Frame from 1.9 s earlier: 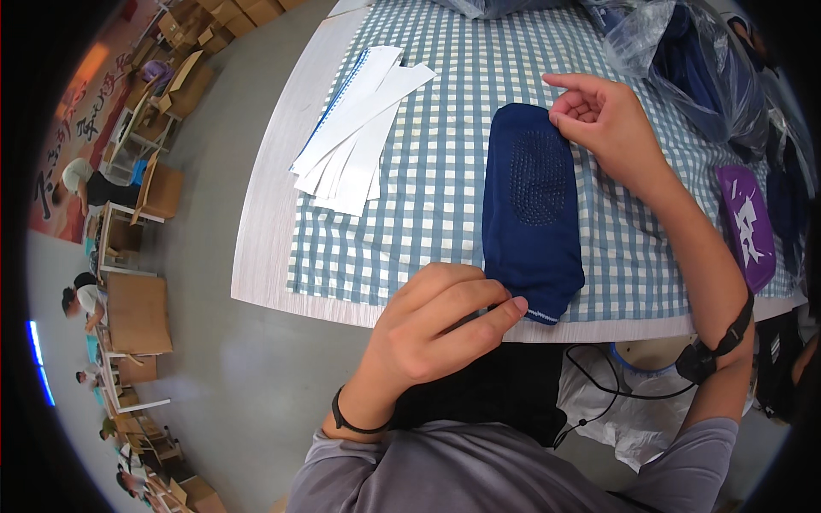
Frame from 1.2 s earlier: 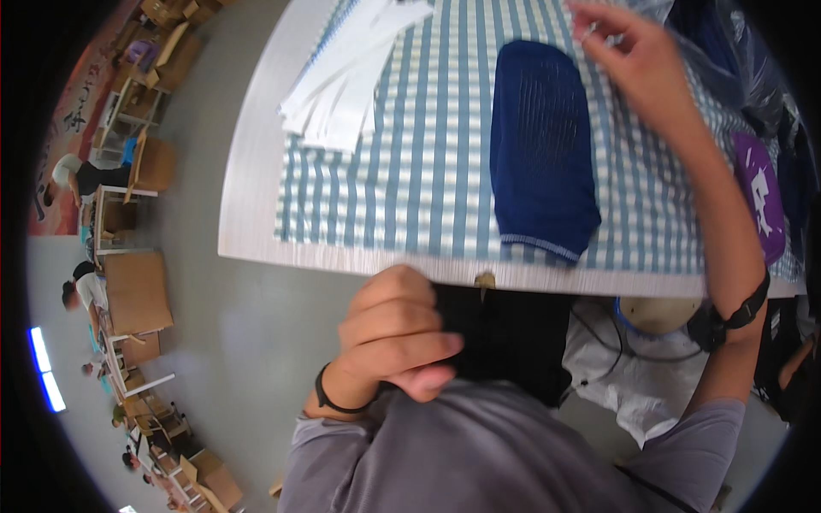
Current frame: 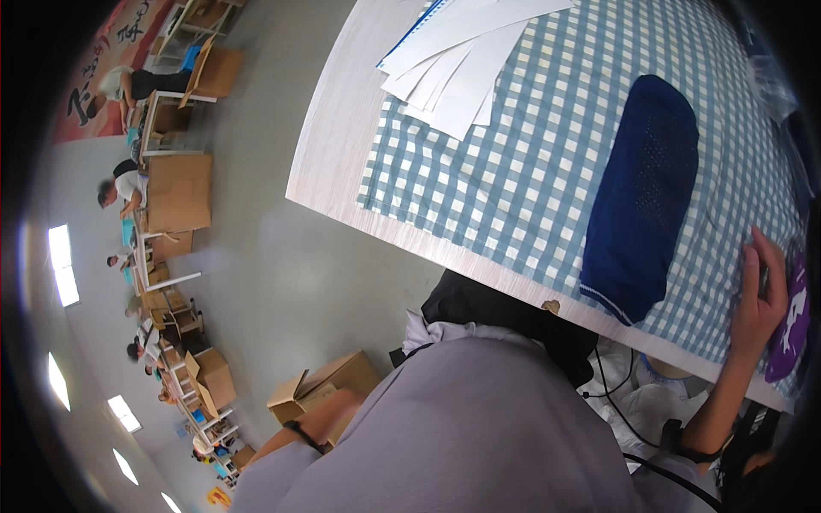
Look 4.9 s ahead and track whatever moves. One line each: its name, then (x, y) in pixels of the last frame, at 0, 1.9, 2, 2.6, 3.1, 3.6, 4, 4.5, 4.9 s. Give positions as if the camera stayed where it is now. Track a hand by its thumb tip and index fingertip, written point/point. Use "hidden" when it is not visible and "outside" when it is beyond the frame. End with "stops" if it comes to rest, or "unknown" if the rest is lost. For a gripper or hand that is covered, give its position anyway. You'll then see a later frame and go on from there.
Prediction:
navy blue grip sock: (641, 199) (641, 199) (641, 199) (641, 199) (641, 199) (641, 199) (646, 182) stops
left hand: (376, 397)/(374, 400) (424, 319)/(429, 317) (418, 322)/(423, 321) (399, 310)/(402, 312) (427, 245)/(434, 246) (477, 330)/(489, 307) (582, 259)/(607, 253) (579, 257)/(592, 251) (582, 248)/(585, 241)
right hand: (751, 258)/(753, 234) (588, 351)/(587, 345) (574, 364)/(572, 360) (552, 364)/(548, 364) (574, 346)/(571, 344) (678, 354)/(659, 320) (666, 110)/(663, 83) (672, 92)/(675, 60) (678, 90)/(678, 63)

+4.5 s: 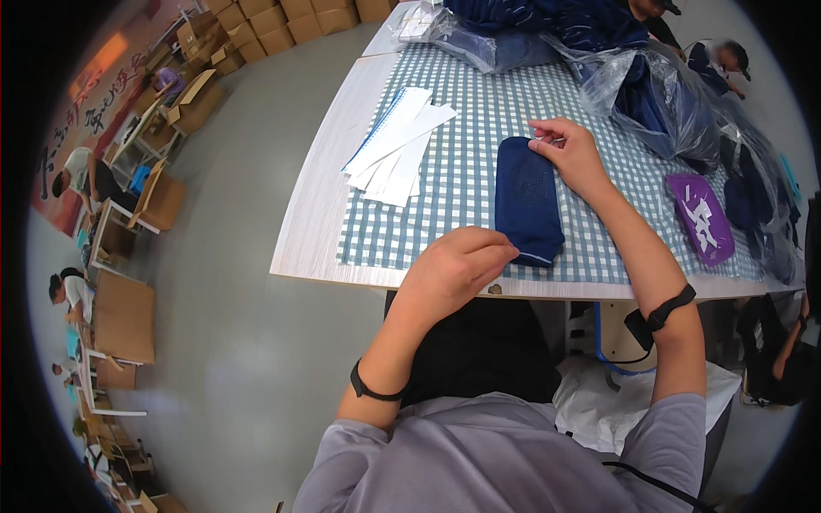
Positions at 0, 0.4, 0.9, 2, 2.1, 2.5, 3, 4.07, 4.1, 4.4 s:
left hand: (501, 264)/(507, 253) (500, 257)/(499, 249) (505, 259)/(515, 228) (510, 254)/(521, 239) (510, 256)/(523, 241) (503, 278)/(515, 267) (497, 271)/(514, 257) stops
right hand: (529, 144)/(526, 121) (531, 139)/(526, 122) (531, 152)/(522, 137) (518, 170)/(509, 157) (519, 171)/(510, 159) (533, 147)/(526, 134) (534, 146)/(530, 134) (550, 240)/(546, 226) (550, 259)/(547, 246) (550, 270)/(545, 260)

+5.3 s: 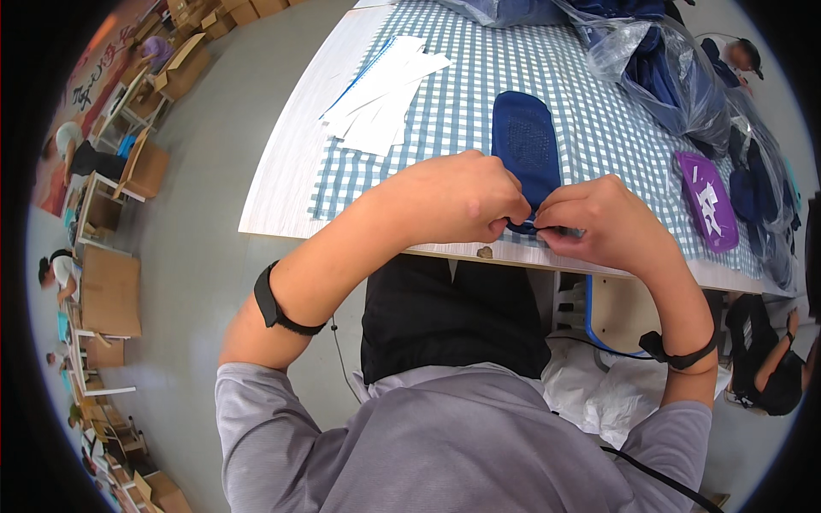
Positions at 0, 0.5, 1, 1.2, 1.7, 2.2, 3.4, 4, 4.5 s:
navy blue grip sock: (527, 160) (530, 152) (526, 155) (530, 154) (537, 151) (541, 147) (530, 145) (529, 123) (529, 134)
left hand: (487, 224)/(506, 217) (497, 208)/(510, 200) (491, 223)/(504, 215) (495, 214)/(508, 206) (498, 195)/(505, 188) (500, 189)/(504, 186) (500, 200)/(512, 188) (498, 179)/(511, 170) (506, 192)/(522, 182)
right hand: (545, 234)/(542, 224) (548, 219)/(540, 209) (543, 233)/(541, 220) (543, 228)/(539, 216) (543, 198)/(535, 194) (544, 195)/(542, 192) (541, 205)/(536, 193) (541, 177)/(541, 177) (542, 185)/(545, 177)

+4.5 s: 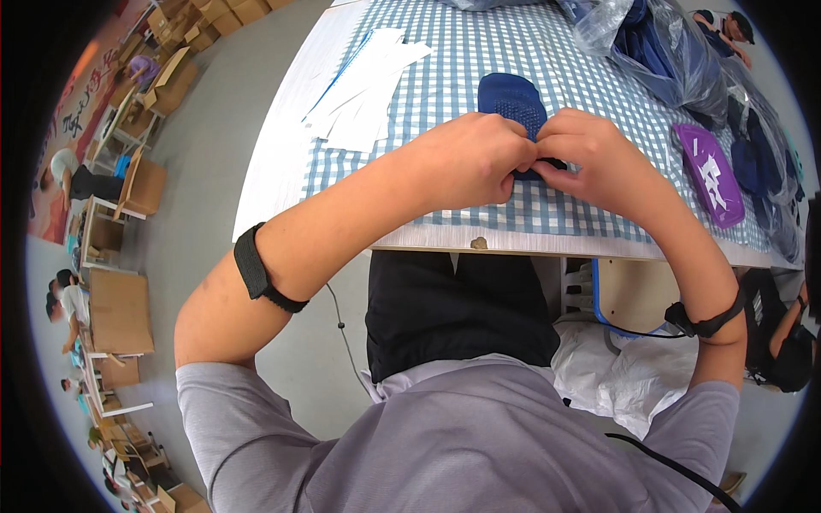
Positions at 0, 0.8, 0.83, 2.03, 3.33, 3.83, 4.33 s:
navy blue grip sock: (518, 115) (530, 108) (531, 108) (529, 108) (534, 128) (521, 121) (529, 123)
left hand: (500, 177)/(516, 166) (491, 159)/(503, 152) (491, 157)/(503, 150) (495, 141)/(506, 136) (502, 138)/(507, 126) (497, 121)/(502, 116) (499, 135)/(509, 120)
right hand: (537, 168)/(539, 159) (537, 154)/(544, 151) (536, 153)/(543, 150) (534, 143)/(530, 132) (535, 141)/(534, 126) (534, 117)/(533, 113) (534, 115)/(535, 113)

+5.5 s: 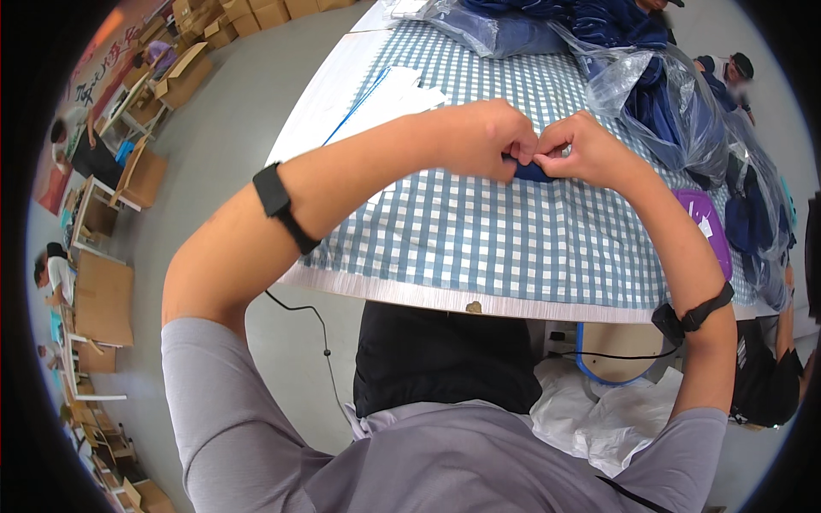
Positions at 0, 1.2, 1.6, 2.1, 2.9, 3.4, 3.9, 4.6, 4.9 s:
navy blue grip sock: (531, 171) (523, 158) (524, 160) (519, 207) (442, 238) (401, 395) (442, 271) (443, 232) (436, 230)
left hand: (502, 168)/(514, 161) (495, 172)/(510, 161) (484, 226)/(506, 203) (486, 294)/(519, 262) (409, 327)/(384, 305) (403, 343)/(384, 304) (431, 310)/(399, 226) (413, 273)/(398, 214) (454, 309)/(445, 242)
right hand: (535, 162)/(536, 159) (533, 161)/(529, 158) (544, 205)/(542, 192) (522, 149)/(508, 123) (476, 123)/(450, 50) (453, 337)/(342, 201) (448, 167)/(412, 81) (442, 130)/(426, 72) (428, 187)/(421, 151)

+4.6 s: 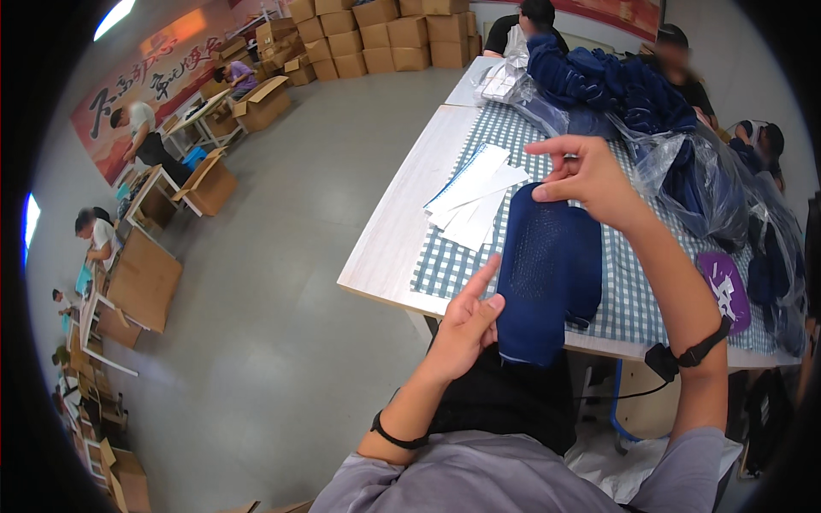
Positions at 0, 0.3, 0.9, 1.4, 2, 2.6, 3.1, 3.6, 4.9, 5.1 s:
navy blue grip sock: (534, 272) (524, 273) (521, 285) (521, 285) (521, 285) (521, 285) (521, 285) (521, 285) (522, 290) (521, 298)
stack of white paper strips: (472, 195) (472, 195) (472, 195) (472, 195) (465, 179) (441, 183) stops
left hand: (501, 306)/(490, 262) (527, 339)/(528, 285) (474, 335)/(467, 287) (465, 337)/(459, 293) (470, 208)/(475, 185) (474, 278)/(474, 235) (472, 286)/(474, 244) (466, 292)/(473, 250) (497, 347)/(497, 313) (492, 351)/(486, 331)
right hand: (535, 201)/(524, 155) (514, 245)/(509, 217) (524, 232)/(512, 206) (538, 229)/(531, 203) (581, 250)/(583, 217) (605, 295)/(620, 256) (612, 318)/(631, 279) unknown

